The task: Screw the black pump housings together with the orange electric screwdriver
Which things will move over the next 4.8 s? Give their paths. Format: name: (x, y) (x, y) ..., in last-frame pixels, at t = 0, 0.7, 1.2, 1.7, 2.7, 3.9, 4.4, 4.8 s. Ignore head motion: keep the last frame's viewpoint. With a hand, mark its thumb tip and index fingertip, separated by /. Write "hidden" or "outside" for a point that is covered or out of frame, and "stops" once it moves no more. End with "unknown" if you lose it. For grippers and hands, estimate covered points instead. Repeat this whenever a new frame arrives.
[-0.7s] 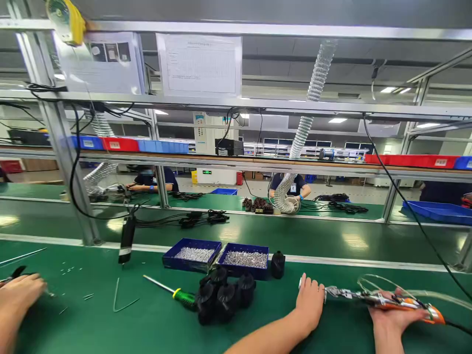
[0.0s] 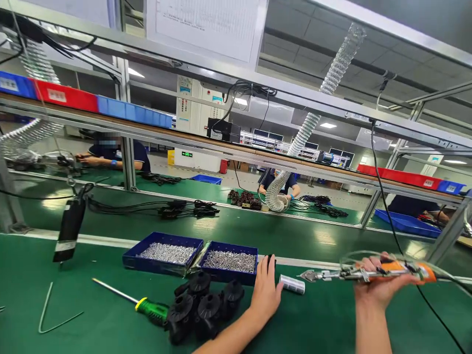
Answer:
orange electric screwdriver: (391, 270) hidden hidden hidden (313, 234) (349, 239) (337, 235) (320, 236)
black pump housing: (271, 262) (270, 300) (271, 300) (272, 300) (273, 301) stops
left hand: (276, 280)/(274, 257) (278, 302)/(275, 293) (138, 236)/(143, 240) (282, 305)/(280, 294) (280, 303)/(279, 294) (281, 316)/(277, 297) (282, 315)/(277, 298) (284, 312)/(278, 299)

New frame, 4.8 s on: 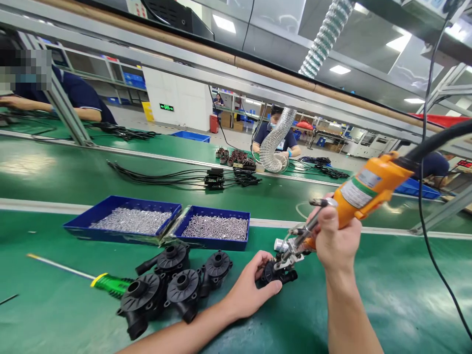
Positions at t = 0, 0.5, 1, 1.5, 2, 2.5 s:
orange electric screwdriver: (347, 204) (341, 208) (420, 218) (379, 210) (349, 222) (405, 218)
black pump housing: (273, 274) (273, 275) (279, 282) (279, 279) (279, 282) (273, 273)
left hand: (282, 285)/(275, 268) (282, 287)/(274, 268) (276, 283)/(269, 253) (282, 290)/(280, 253) (286, 291)/(286, 255) (280, 283)/(267, 256)
right hand: (325, 206)/(326, 202) (310, 207)/(319, 205) (417, 217)/(388, 198) (358, 214)/(347, 199) (313, 222)/(322, 216) (369, 212)/(371, 205)

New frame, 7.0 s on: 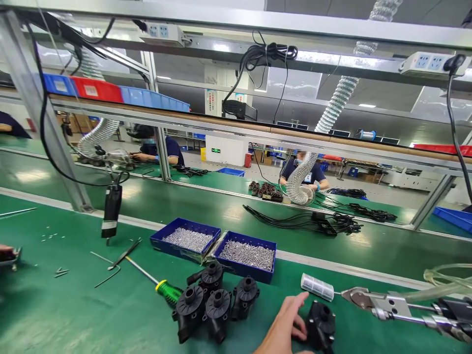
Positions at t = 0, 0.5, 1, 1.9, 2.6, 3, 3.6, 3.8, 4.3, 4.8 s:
orange electric screwdriver: hidden hidden outside (429, 279) (406, 270) outside (419, 254) (405, 254) (402, 252) (373, 246)
black pump housing: (246, 295) (250, 294) (310, 340) (351, 320) (327, 334) (315, 341) (303, 317) stops
left hand: outside/(310, 298) (249, 291)/(256, 286) (315, 339)/(317, 324) (371, 336)/(359, 317) (349, 319)/(349, 304) (316, 344)/(308, 299) (310, 324)/(299, 284) (310, 325)/(299, 284) (309, 324)/(300, 287) (311, 325)/(301, 290)

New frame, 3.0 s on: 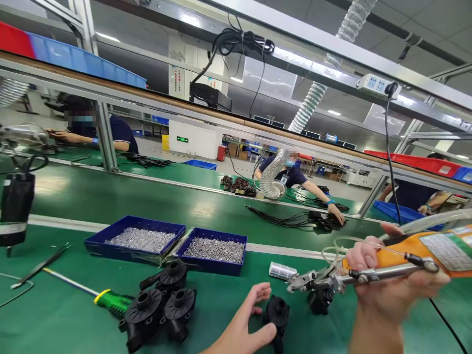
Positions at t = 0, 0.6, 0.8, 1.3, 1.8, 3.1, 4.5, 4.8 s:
orange electric screwdriver: (409, 258) (356, 233) (347, 234) (345, 232) (327, 230) (353, 231) (387, 243) (368, 237)
black pump housing: (277, 317) (268, 298) (268, 299) (268, 298) (269, 299) (271, 307) (267, 304) (267, 301)
left hand: (277, 318)/(273, 282) (274, 303)/(267, 271) (274, 304)/(267, 271) (273, 303)/(267, 273) (275, 304)/(268, 276) (280, 321)/(271, 283) (272, 314)/(269, 279) (274, 309)/(270, 274)
right hand: (446, 277)/(380, 229) (345, 241)/(333, 221) (338, 238)/(330, 219) (334, 234)/(326, 220) (304, 226)/(309, 228) (340, 235)/(331, 222) (377, 239)/(365, 225) (359, 240)/(343, 223)

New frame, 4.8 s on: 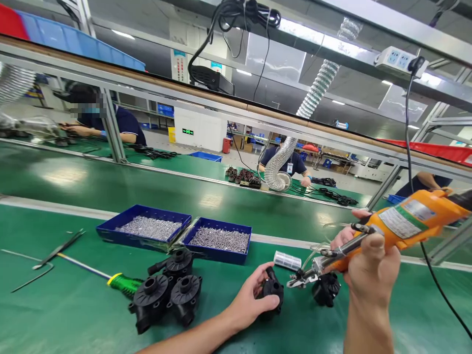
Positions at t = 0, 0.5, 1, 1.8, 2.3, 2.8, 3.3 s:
orange electric screwdriver: (383, 231) (353, 224) (329, 224) (380, 231) (364, 227) (363, 229) (336, 224)
left hand: (279, 300)/(274, 266) (277, 303)/(275, 269) (280, 304)/(276, 269) (279, 299)/(271, 268) (281, 299)/(273, 271) (279, 300)/(273, 272) (280, 301)/(270, 276)
right hand: (375, 234)/(353, 215) (328, 226)/(328, 218) (299, 224)/(309, 223) (367, 230)/(353, 216) (350, 229)/(340, 216) (347, 233)/(338, 218) (313, 223)/(317, 223)

